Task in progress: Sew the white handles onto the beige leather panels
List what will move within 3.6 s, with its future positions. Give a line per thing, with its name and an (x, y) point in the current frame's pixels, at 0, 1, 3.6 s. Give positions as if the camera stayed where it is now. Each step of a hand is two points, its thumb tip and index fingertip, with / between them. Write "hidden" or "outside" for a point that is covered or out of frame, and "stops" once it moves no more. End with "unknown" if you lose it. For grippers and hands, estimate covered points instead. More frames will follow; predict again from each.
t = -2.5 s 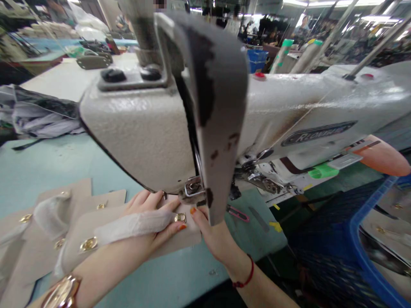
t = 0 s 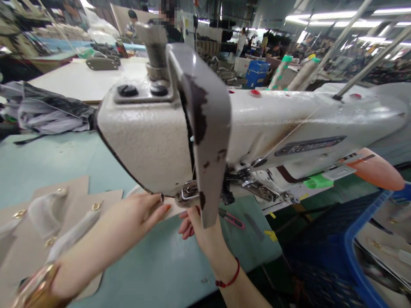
beige leather panel with white handle: (157, 205) (132, 220) (177, 274)
right hand: (185, 199)/(180, 219) (191, 254)/(188, 263) (186, 209)/(192, 225)

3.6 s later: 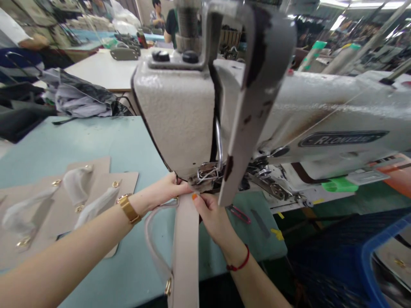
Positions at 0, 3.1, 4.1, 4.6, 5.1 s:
beige leather panel with white handle: (185, 252) (157, 187) (166, 167) stops
beige leather panel with white handle: (100, 210) (88, 219) outside outside outside
left hand: (197, 187)/(196, 178) (96, 223)/(88, 213) unknown
right hand: (196, 196)/(201, 212) (163, 197)/(167, 193) (181, 259)/(187, 269) (192, 250)/(194, 266) (250, 257)/(239, 251)

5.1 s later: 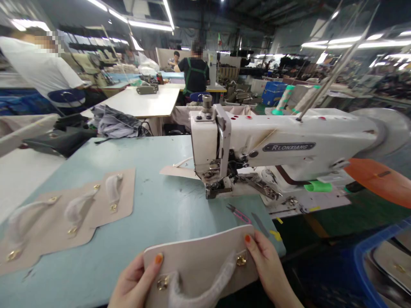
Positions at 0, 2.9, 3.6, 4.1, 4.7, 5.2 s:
beige leather panel with white handle: (200, 269) outside outside outside outside outside
right hand: (245, 235)/(238, 237) (237, 291)/(233, 297) (239, 287)/(232, 293) (237, 293)/(231, 303) (235, 294)/(230, 304) (213, 299)/(201, 294)

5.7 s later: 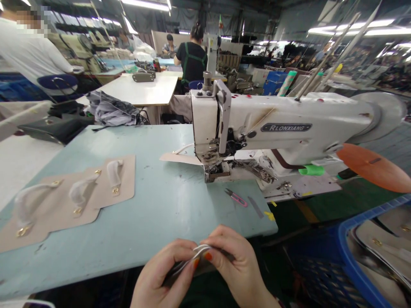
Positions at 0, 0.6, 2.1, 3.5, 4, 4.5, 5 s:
beige leather panel with white handle: (200, 264) (203, 268) (172, 218) (182, 169) (179, 167) (178, 166) (173, 182)
left hand: (193, 261)/(199, 263) (197, 257)/(204, 266) (175, 226)/(177, 225) (191, 175)/(187, 188) (189, 174)/(183, 184) (188, 174)/(182, 186) (196, 184)/(194, 198)
right hand: (204, 253)/(198, 252) (205, 251)/(201, 254) (201, 221)/(199, 233) (202, 175)/(196, 189) (202, 173)/(193, 188) (201, 173)/(193, 186) (203, 175)/(202, 191)

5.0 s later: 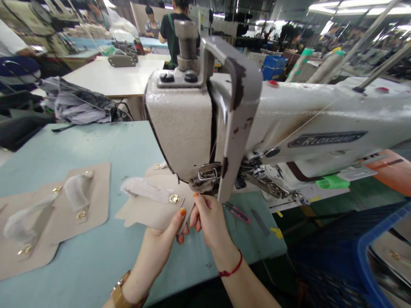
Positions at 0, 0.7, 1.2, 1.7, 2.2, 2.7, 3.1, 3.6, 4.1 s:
beige leather panel with white handle: (161, 172) (161, 172) (147, 163) (101, 192) hidden hidden hidden hidden hidden
beige leather panel with white handle: (156, 204) (170, 218) (170, 218) (170, 218) (170, 218) (159, 223) (145, 225) (147, 213) (147, 212)
pink thread snips: (239, 213) (239, 218) (249, 211) (185, 197) (233, 210) stops
left hand: (185, 211)/(184, 229) (183, 230)/(188, 223) (145, 151)/(145, 151) (82, 181)/(82, 175) (149, 179)/(156, 179) (188, 209)/(191, 187) (187, 212)/(192, 193) (184, 202)/(189, 194) unknown
right hand: (195, 194)/(193, 217) (237, 215)/(235, 208) (252, 216)/(247, 210) (187, 199)/(191, 201) (239, 213)/(237, 205) (199, 202)/(203, 219) (200, 204)/(204, 223) (198, 196)/(194, 212) (201, 209)/(193, 222)

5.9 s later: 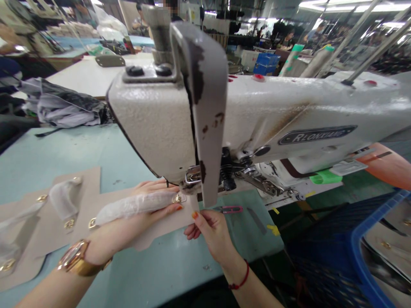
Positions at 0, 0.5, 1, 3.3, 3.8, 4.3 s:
beige leather panel with white handle: (138, 218) (141, 207) (147, 195) (150, 229) (149, 220) (148, 244)
right hand: (194, 211)/(188, 228) (193, 200)/(187, 218) (190, 195)/(186, 210) (204, 214)/(196, 213) (181, 197)/(173, 205) (182, 202)/(188, 219)

